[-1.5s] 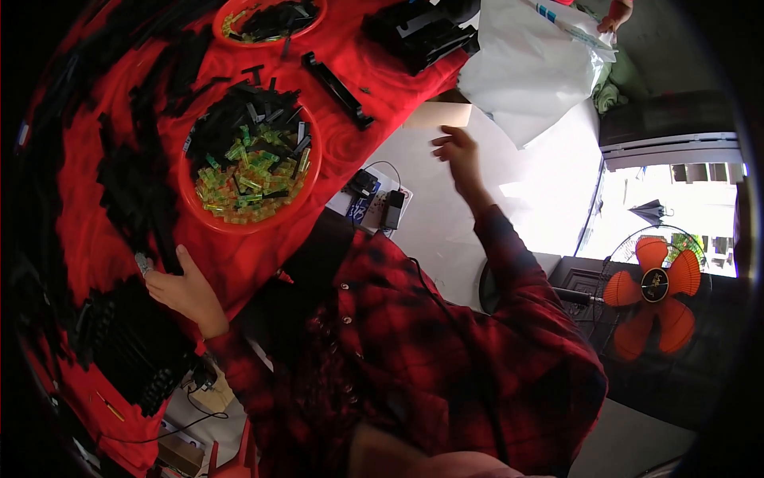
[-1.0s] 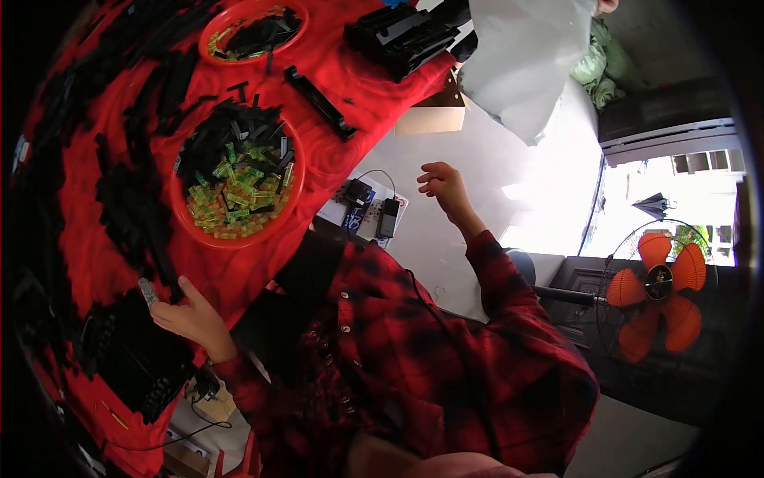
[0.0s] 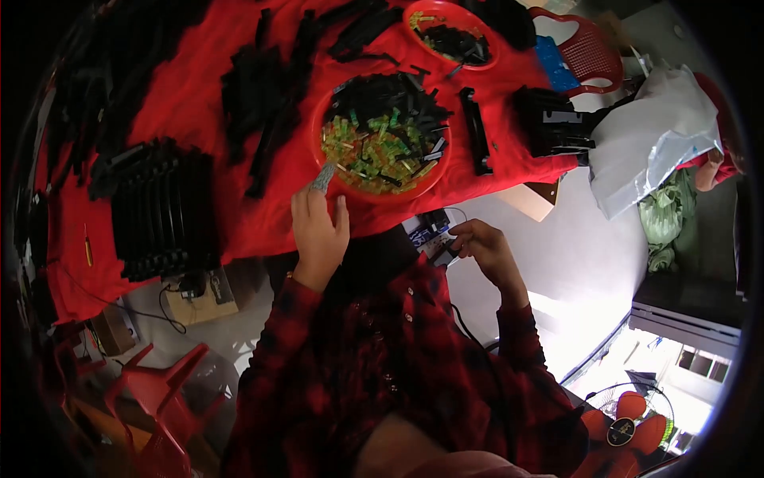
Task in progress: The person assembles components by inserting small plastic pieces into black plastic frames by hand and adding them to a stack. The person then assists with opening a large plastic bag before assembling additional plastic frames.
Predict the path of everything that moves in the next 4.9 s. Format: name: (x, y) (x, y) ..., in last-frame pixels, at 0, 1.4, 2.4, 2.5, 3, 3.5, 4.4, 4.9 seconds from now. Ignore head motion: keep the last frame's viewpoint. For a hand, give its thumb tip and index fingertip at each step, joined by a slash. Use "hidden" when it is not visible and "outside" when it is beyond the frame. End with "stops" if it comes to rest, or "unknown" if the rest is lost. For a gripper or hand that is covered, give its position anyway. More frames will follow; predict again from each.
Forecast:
large white plastic bag: (651, 137) (651, 137) (624, 218) (632, 223) (627, 235) (577, 284) (566, 268) (556, 267)
left hand: (337, 201)/(326, 176) (348, 205)/(341, 177) (397, 215)/(389, 211) (406, 213)/(400, 209) (426, 221)/(434, 204) (540, 180)/(540, 147) (532, 295)/(533, 290) (561, 330)/(557, 327)
right hand: (472, 249)/(453, 235) (655, 191)/(677, 186) (674, 172)/(683, 159) (679, 199)/(680, 190) (644, 290)/(649, 276) (597, 338)/(598, 337) (567, 276)/(566, 268) (562, 196)/(558, 188)

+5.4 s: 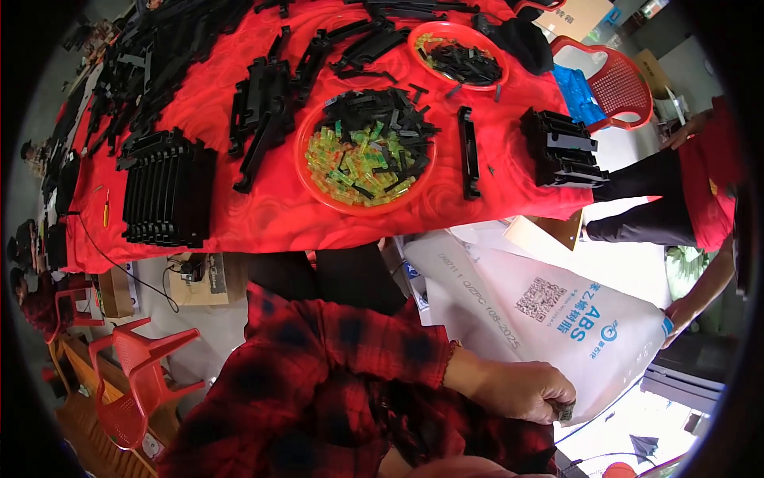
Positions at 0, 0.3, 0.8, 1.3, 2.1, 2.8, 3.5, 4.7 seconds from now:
large white plastic bag: (537, 317) (537, 328) (482, 287) (413, 265) (412, 268) (443, 289) (516, 349) (538, 275)
left hand: (551, 423)/(549, 416) (547, 453)/(546, 447) (567, 420)/(580, 407) (597, 351)/(611, 334) (558, 406)/(591, 388) (551, 415)/(568, 407) (541, 435)/(548, 428) (630, 344)/(632, 288)
right hand: (565, 229)/(561, 220) (581, 224)/(577, 213) (312, 110)/(301, 108) (183, 135)/(173, 137) (170, 133)/(160, 135) (234, 159)/(222, 157) (491, 246)/(488, 233) (626, 344)/(611, 329)

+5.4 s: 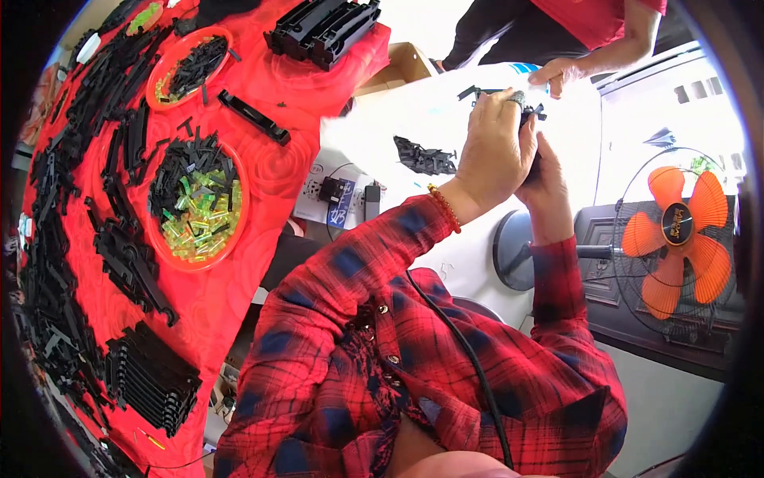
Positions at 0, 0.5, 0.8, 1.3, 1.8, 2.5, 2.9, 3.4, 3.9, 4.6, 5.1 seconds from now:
handful of small black plastic pieces: (525, 125) (522, 104) (410, 39) (165, 179) (161, 182) (162, 173) (165, 174) (172, 180) (165, 200) hidden hidden
left hand: (530, 124)/(519, 101) (520, 85)/(506, 69) (409, 24)/(381, 12) (151, 177)/(144, 174) (155, 188)/(160, 184) (157, 184)/(153, 182) (163, 182)/(156, 184) (153, 199)/(151, 194) (165, 248)/(163, 239) (214, 259)/(197, 266) (216, 259)/(203, 265)
right hand: (536, 131)/(519, 116) (530, 88)/(510, 80) (440, 27)/(403, 14) (160, 160)/(160, 165) (149, 178)/(157, 180) (167, 175)/(174, 146) (177, 175)/(174, 148) (186, 138)/(172, 139) (187, 141)/(181, 136) (241, 195)/(222, 189) (214, 220)/(200, 217)

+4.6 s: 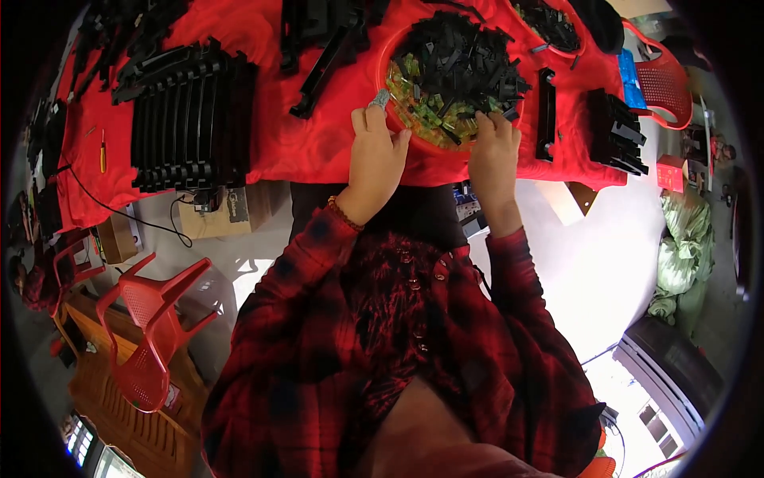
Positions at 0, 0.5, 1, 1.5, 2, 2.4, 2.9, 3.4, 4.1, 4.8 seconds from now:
long black plastic frame: (320, 74) (320, 74) (310, 46) (335, 107) (372, 123) (371, 120) (370, 123) (336, 100) (326, 128) (326, 128)
left hand: (403, 132)/(384, 114) (403, 133)/(388, 120) (332, 72)/(314, 59) (355, 119)/(351, 107) (353, 116)/(385, 117) (353, 117)/(378, 110) (352, 121)/(376, 113) (341, 115)/(322, 113) (529, 93)/(523, 94) (480, 72)/(486, 53)
right hand: (484, 137)/(482, 113) (446, 115)/(443, 98) (472, 126)/(465, 110) (493, 136)/(498, 119) (466, 124)/(477, 112) (454, 110)/(457, 93) (455, 102)/(454, 94) (499, 76)/(503, 70) (524, 97)/(470, 74) (476, 130)/(459, 108)

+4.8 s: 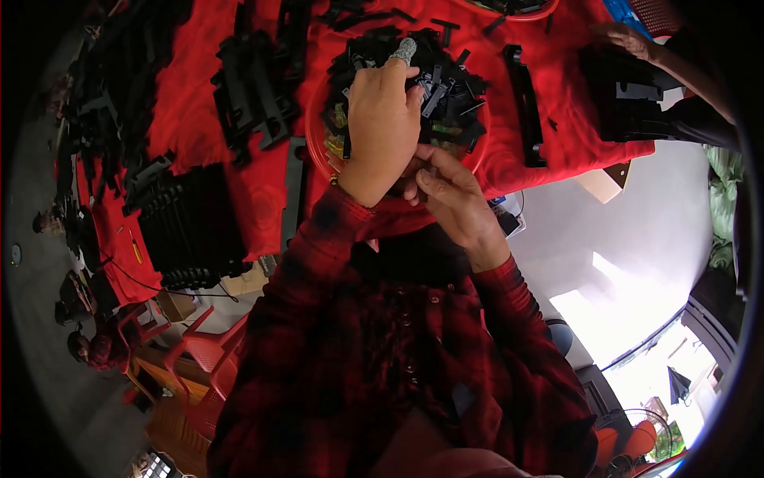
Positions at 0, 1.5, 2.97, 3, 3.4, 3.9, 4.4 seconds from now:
long black plastic frame: (294, 191) (294, 191) (310, 183) (313, 183) (306, 192) stops
left hand: (418, 91)/(411, 68) (328, 143)/(318, 135) (313, 211)/(301, 195) (318, 211)/(312, 195) (311, 216)/(311, 202) (316, 214)/(315, 205) (319, 212)/(316, 203)
right hand: (424, 172)/(404, 148) (426, 226)/(399, 216) (452, 125)/(452, 104) (453, 115)/(454, 94) (412, 107)/(410, 92) (404, 145)/(398, 133) (416, 132)/(412, 120)

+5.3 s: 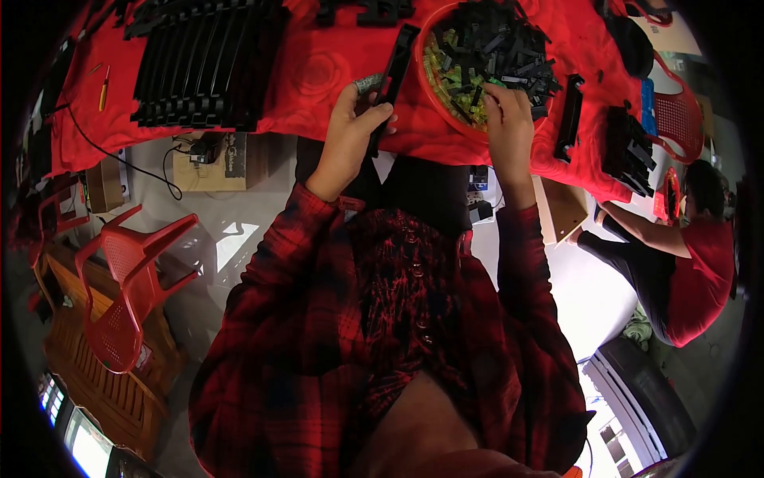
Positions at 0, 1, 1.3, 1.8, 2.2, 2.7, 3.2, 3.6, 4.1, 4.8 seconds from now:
long black plastic frame: (390, 88) (388, 93) (387, 93) (389, 98) (405, 96) (404, 96) (404, 96) (402, 95) (402, 94) (408, 97)
small yellow-green plastic piece: hidden hidden hidden (451, 71) (421, 86) (409, 89) (405, 90) hidden hidden hidden
left hand: (389, 105)/(381, 91) (384, 113)/(382, 91) (382, 116)/(381, 86) (385, 112)/(393, 94) (396, 101)/(412, 94) (400, 104)/(404, 82) (400, 105)/(403, 84) (397, 106)/(402, 84) (397, 107)/(404, 84) (403, 112)/(409, 88)
right hand: (489, 99)/(490, 87) (461, 92)/(464, 81) (475, 83)/(477, 76) (452, 75)/(453, 60) (435, 79)/(435, 69) (421, 81)/(423, 73) (412, 89)/(413, 84) (408, 93)/(420, 69) (407, 98)/(419, 83) (411, 97)/(428, 101)

